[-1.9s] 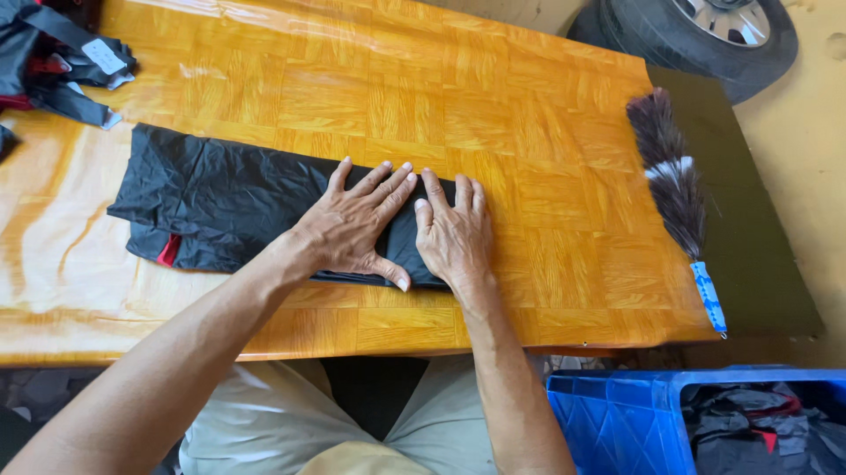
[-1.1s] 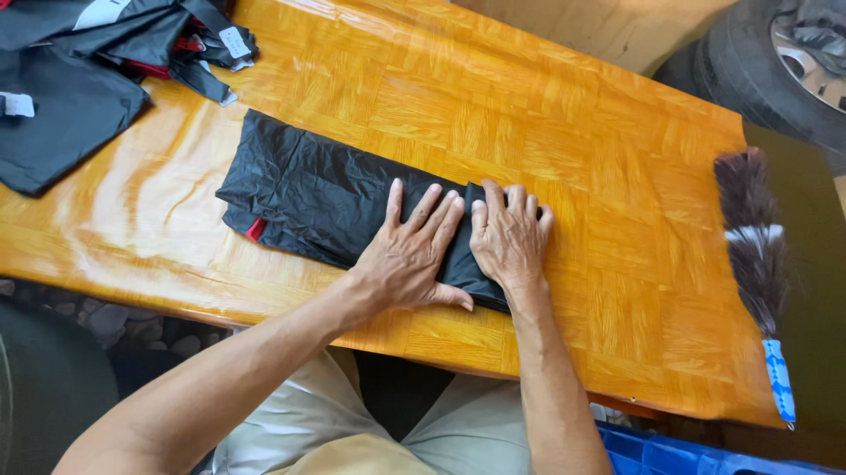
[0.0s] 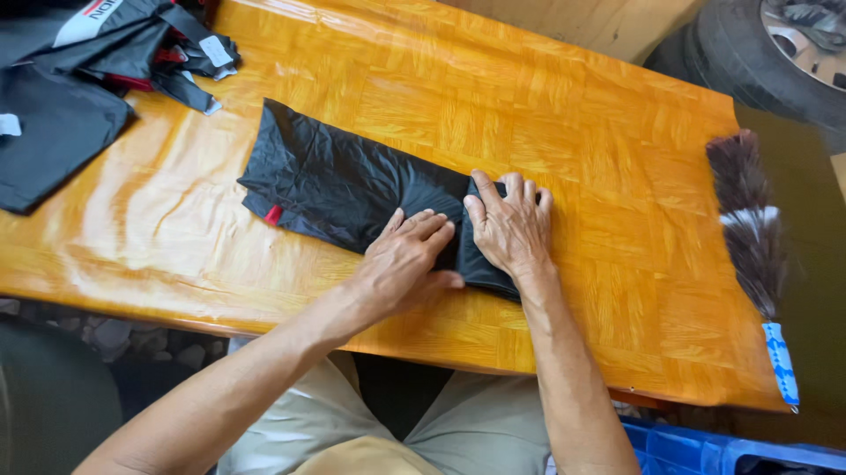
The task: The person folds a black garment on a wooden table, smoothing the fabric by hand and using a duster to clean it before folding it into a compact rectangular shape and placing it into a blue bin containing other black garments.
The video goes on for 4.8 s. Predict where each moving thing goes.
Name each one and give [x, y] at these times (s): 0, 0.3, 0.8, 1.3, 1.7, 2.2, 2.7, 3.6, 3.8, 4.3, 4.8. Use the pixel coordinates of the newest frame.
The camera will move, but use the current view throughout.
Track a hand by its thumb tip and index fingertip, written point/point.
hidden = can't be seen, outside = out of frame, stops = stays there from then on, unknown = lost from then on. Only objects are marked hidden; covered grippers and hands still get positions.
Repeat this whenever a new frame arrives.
black folded garment: [390, 201] [392, 207] [393, 205] [395, 205] [394, 208] [406, 201] [446, 220] [443, 223] [446, 224] [458, 228] [451, 229]
left hand: [464, 295]/[454, 233] [428, 201]/[389, 151] [422, 203]/[385, 153] [352, 221]/[276, 159] [350, 213]/[296, 238] [365, 180]/[328, 175] [378, 222]/[399, 169] [450, 171]/[456, 136] [476, 174]/[464, 176] [467, 178]/[455, 158] [467, 181]/[448, 186]

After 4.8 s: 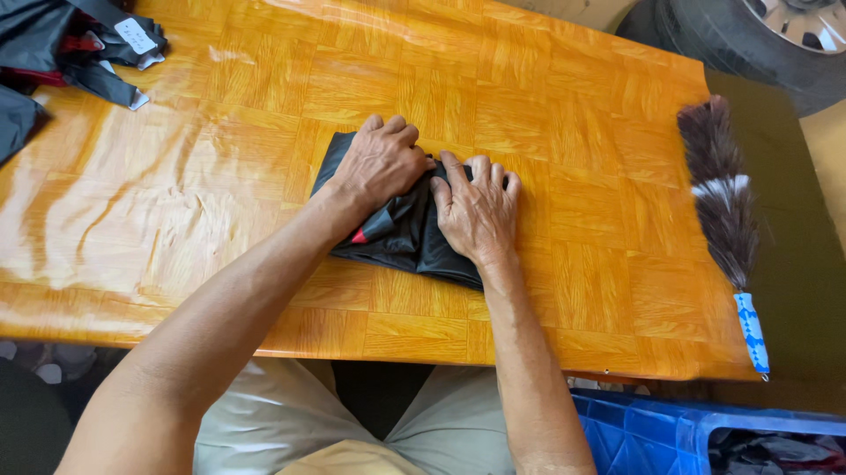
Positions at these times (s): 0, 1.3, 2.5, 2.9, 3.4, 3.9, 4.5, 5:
black folded garment: [412, 218] [411, 215] [414, 211] [414, 212] [419, 212] [421, 216] [449, 231] [437, 223]
left hand: [427, 165]/[407, 171] [432, 182]/[415, 181] [420, 260]/[427, 188] [415, 251]/[429, 174] [427, 248]/[435, 179] [437, 253]/[438, 186] [459, 252]/[464, 214] [440, 253]/[437, 227]
right hand: [435, 190]/[444, 161] [442, 184]/[447, 162] [446, 177]/[445, 155] [439, 180]/[441, 156] [466, 186]/[488, 149] [483, 220]/[544, 201] [537, 204]/[529, 184] [492, 182]/[495, 170]

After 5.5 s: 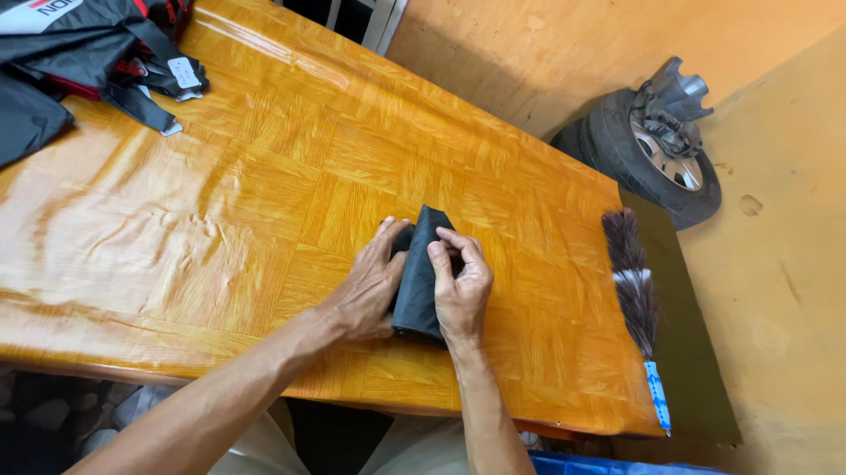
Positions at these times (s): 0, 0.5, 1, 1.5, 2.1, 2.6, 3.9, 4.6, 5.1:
black folded garment: [420, 277] [405, 278] [400, 282] [436, 308] [450, 316] [430, 317] [444, 307] [439, 302] [434, 266]
left hand: [409, 325]/[419, 263] [394, 289]/[402, 222] [408, 255]/[371, 221] [420, 301]/[421, 255] [442, 337]/[419, 286] [428, 329]/[415, 298] [433, 288]/[416, 262] [404, 262]/[399, 276] [373, 240]/[379, 260]
right hand: [433, 251]/[440, 237] [419, 245]/[415, 232] [411, 255]/[399, 241] [451, 293]/[523, 269] [462, 362]/[502, 278] [395, 341]/[442, 298] [413, 231]/[432, 253] [456, 276]/[472, 278] [419, 301]/[445, 280]

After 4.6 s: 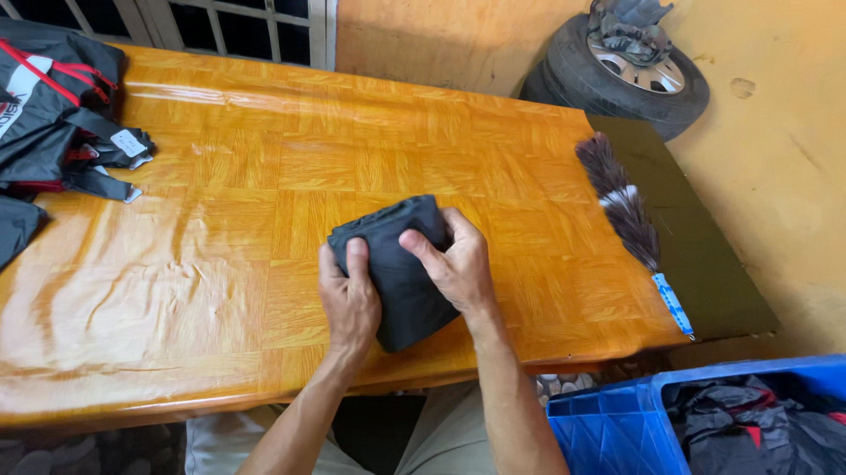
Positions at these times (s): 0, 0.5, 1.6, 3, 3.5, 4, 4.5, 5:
black folded garment: [399, 270] [393, 241] [425, 254] [442, 226] [428, 254] [437, 269] [407, 242] [431, 285]
left hand: [355, 244]/[358, 259] [327, 234]/[342, 251] [404, 293]/[367, 279] [471, 283]/[379, 217] [447, 288]/[409, 234] [455, 300]/[416, 251] [378, 297]/[364, 238] [462, 278]/[466, 218]
right hand: [404, 242]/[424, 240] [384, 276]/[410, 251] [512, 247]/[474, 244] [511, 231]/[466, 236] [491, 262]/[506, 237] [453, 219]/[459, 207] [404, 280]/[431, 226] [455, 254]/[445, 251]

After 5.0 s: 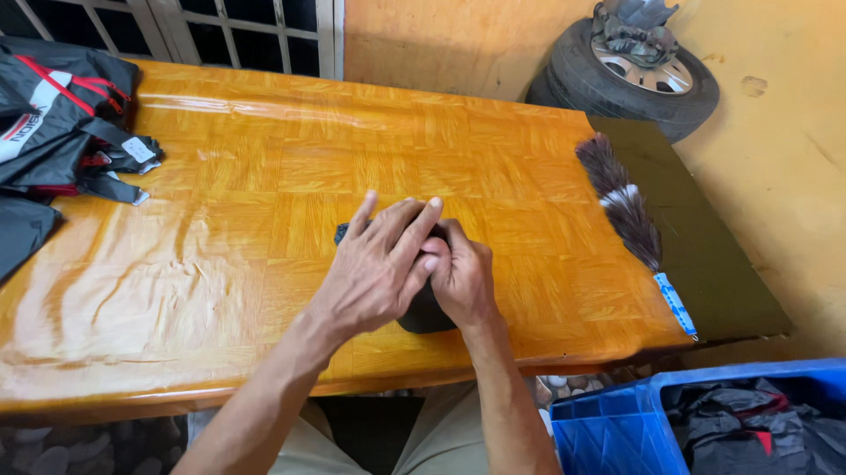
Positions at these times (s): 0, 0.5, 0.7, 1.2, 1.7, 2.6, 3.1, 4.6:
black folded garment: [412, 277] [404, 278] [405, 286] [403, 296] [398, 301] [396, 292] [398, 295] [373, 296]
left hand: [441, 270]/[444, 210] [404, 224]/[399, 213] [384, 224]/[385, 223] [397, 270]/[413, 249] [401, 254]/[409, 251] [365, 232]/[371, 254] [391, 238]/[388, 254] [308, 234]/[253, 211]
right hand: [435, 246]/[429, 245] [401, 210]/[398, 232] [384, 227]/[397, 242] [448, 243]/[419, 266] [441, 254]/[418, 270] [376, 233]/[397, 270] [399, 242]/[403, 262] [230, 258]/[210, 215]

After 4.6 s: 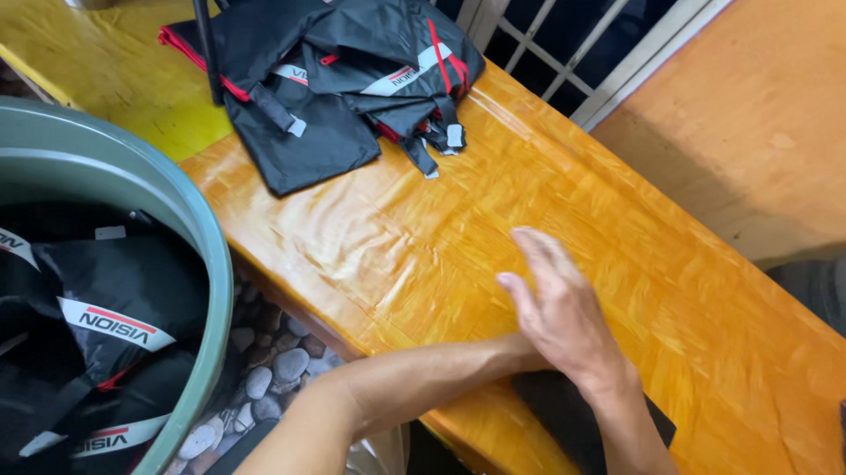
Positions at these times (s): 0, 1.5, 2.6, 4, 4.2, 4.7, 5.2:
black folded garment: [588, 416] [606, 449] outside [642, 420] [634, 416] [639, 418] [683, 460]
black pouch with red zipper: [304, 129] [521, 247] [504, 240] [560, 229] [565, 230] [562, 225] [645, 258]
left hand: [559, 305]/[528, 251] [620, 379]/[603, 388] [599, 335]/[612, 331] [636, 334]/[643, 332] [636, 338]/[642, 334] [612, 333]/[634, 336] [659, 376]/[626, 279]
right hand: [505, 293]/[516, 246] [494, 300]/[523, 292] outside/[631, 454] [615, 406]/[642, 369] [614, 399]/[641, 361] [627, 404]/[646, 364] [663, 430]/[711, 416]

